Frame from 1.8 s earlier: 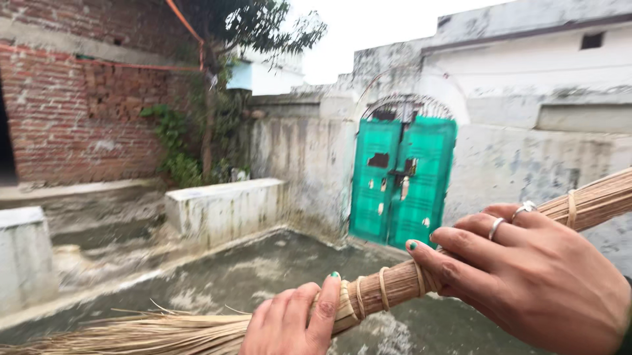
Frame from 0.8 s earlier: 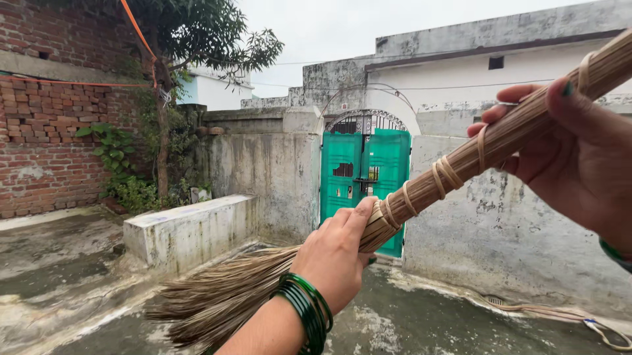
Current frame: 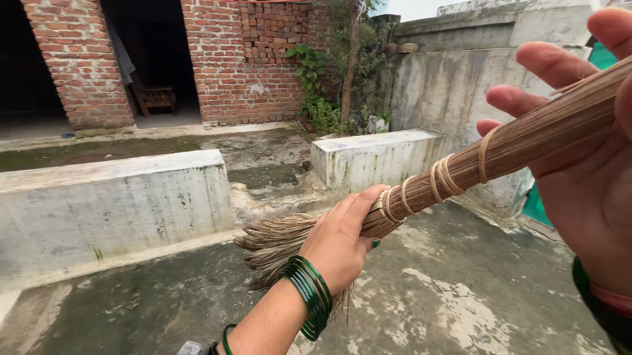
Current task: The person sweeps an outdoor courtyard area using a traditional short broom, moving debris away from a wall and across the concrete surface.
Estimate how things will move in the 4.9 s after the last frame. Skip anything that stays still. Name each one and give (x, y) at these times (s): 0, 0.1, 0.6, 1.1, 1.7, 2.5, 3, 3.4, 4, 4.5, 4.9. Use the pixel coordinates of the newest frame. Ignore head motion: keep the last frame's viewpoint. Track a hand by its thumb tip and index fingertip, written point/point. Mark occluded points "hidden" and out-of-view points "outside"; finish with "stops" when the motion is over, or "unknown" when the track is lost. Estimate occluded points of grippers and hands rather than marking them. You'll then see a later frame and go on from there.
short straw broom: (395, 205) (361, 186) (333, 141) (339, 127) (330, 115) (323, 113) (339, 110) (342, 105) (358, 97) (360, 116) (390, 103)
left hand: (370, 242)/(386, 185) (346, 224)/(356, 173) (325, 168)/(321, 141) (338, 148)/(336, 131) (327, 135)/(327, 121) (320, 129)/(321, 121) (335, 125)/(338, 116) (337, 114)/(342, 109) (359, 110)/(364, 106) (355, 127)/(358, 125) (391, 116)/(394, 112)
right hand: (617, 95)/(577, 51) (475, 91)/(463, 77) (351, 91)/(355, 91) (349, 93)/(352, 93) (329, 94)/(331, 94) (321, 98)/(323, 98) (341, 96)/(345, 95) (345, 96)/(347, 96) (352, 82)/(357, 82) (364, 102)/(366, 102) (386, 88)/(389, 89)

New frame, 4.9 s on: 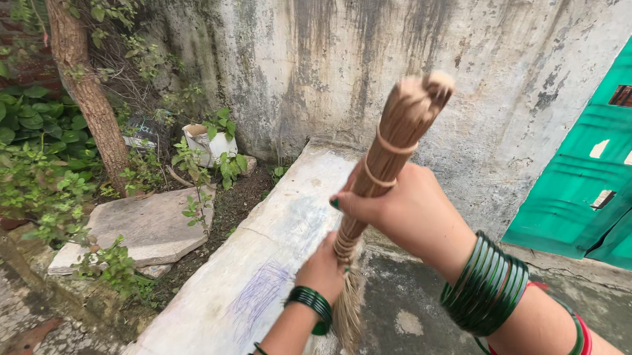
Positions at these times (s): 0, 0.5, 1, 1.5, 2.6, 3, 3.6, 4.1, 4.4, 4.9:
short straw broom: (348, 242) (286, 221) (381, 151) (332, 119) (350, 100) (409, 112) (441, 117) (431, 143) (435, 151) (402, 196)
left hand: (342, 262)/(341, 237) (264, 240)/(266, 224) (379, 180)/(381, 167) (315, 140)/(316, 129) (332, 116)/(333, 112) (396, 138)/(403, 130) (440, 144)/(447, 133) (424, 171)/(432, 163) (423, 183)/(430, 173) (422, 236)/(415, 236)
right hand: (342, 206)/(355, 199) (329, 187)/(326, 181) (376, 108)/(379, 109) (360, 94)/(361, 90) (373, 82)/(372, 78) (421, 75)/(423, 78) (446, 85)/(451, 87) (442, 116)/(443, 114) (460, 121)/(457, 117) (449, 182)/(452, 183)

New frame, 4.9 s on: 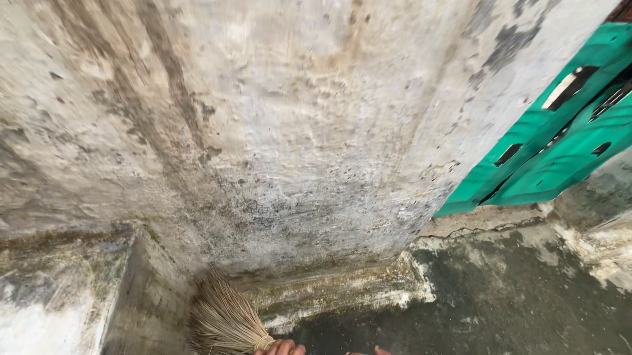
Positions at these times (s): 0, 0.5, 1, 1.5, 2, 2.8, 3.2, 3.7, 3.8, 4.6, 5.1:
short straw broom: (247, 330) (242, 344) (355, 351) (364, 353) (322, 327) outside outside outside outside (382, 334) (566, 335)
left hand: (309, 347)/(299, 341) outside/(264, 352) outside/(348, 344) outside/(362, 347) (324, 332)/(317, 312) outside outside outside outside (397, 347)/(389, 322) (558, 337)/(559, 325)
right hand: outside/(342, 345) outside outside outside (341, 345)/(333, 328) outside outside outside outside (410, 338)/(415, 334) (614, 342)/(590, 332)

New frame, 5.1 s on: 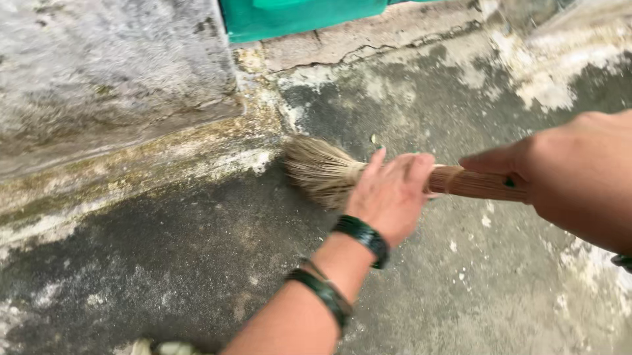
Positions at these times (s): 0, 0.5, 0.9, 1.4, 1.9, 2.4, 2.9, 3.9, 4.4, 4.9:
short straw broom: (430, 179) (239, 205) (383, 245) (356, 65) (510, 171) (421, 56) (555, 89) outside (542, 27) outside
left hand: (418, 185)/(425, 164) (228, 209)/(240, 193) (364, 244)/(390, 238) (332, 88)/(351, 68) (477, 181)/(491, 171) (388, 68)/(405, 60) (501, 122)/(521, 120) (604, 125)/outside (496, 46)/(508, 46) (603, 32)/(617, 41)
right hand: (503, 185)/(469, 170) (304, 243)/(334, 194) (448, 248)/(452, 254) (394, 69)/(411, 57) (583, 166)/(589, 165) (461, 55)/(470, 57) outside outside (616, 10)/(610, 18) outside

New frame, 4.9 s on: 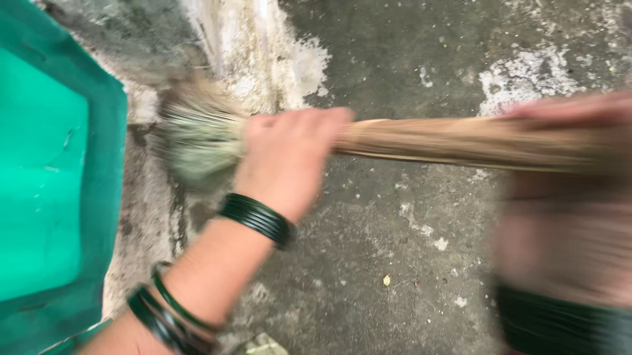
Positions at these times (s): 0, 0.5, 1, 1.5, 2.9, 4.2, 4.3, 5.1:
short straw broom: (346, 136) (350, 196) (478, 150) (432, 162) (611, 208) (578, 242) outside (558, 201)
left hand: (318, 142)/(341, 125) (323, 180)/(331, 173) (463, 151)/(484, 142) (415, 164)/(423, 138) (542, 197)/(547, 168) (513, 248)/(548, 214) (569, 247)/(616, 221) (505, 186)/(535, 170)
right hand: (532, 171)/(512, 153) (420, 239)/(422, 227) (511, 226)/(518, 211) (476, 183)/(486, 176) outside outside outside (628, 217)/(623, 208)

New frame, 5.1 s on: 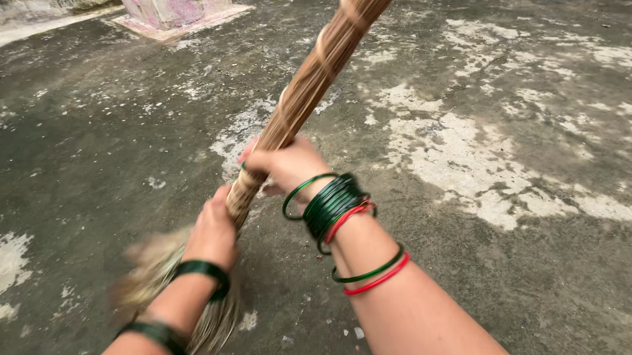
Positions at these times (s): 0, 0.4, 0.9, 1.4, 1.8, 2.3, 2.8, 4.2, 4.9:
short straw broom: (242, 195) (230, 139) (142, 222) outside outside outside outside outside outside
left hand: (223, 221)/(229, 187) (196, 161)/(213, 130) (139, 242)/(146, 209) outside (40, 204)/(13, 169) outside outside outside outside
right hand: (249, 159)/(245, 156) (266, 109)/(268, 114) (131, 198)/(132, 193) outside outside outside outside unknown

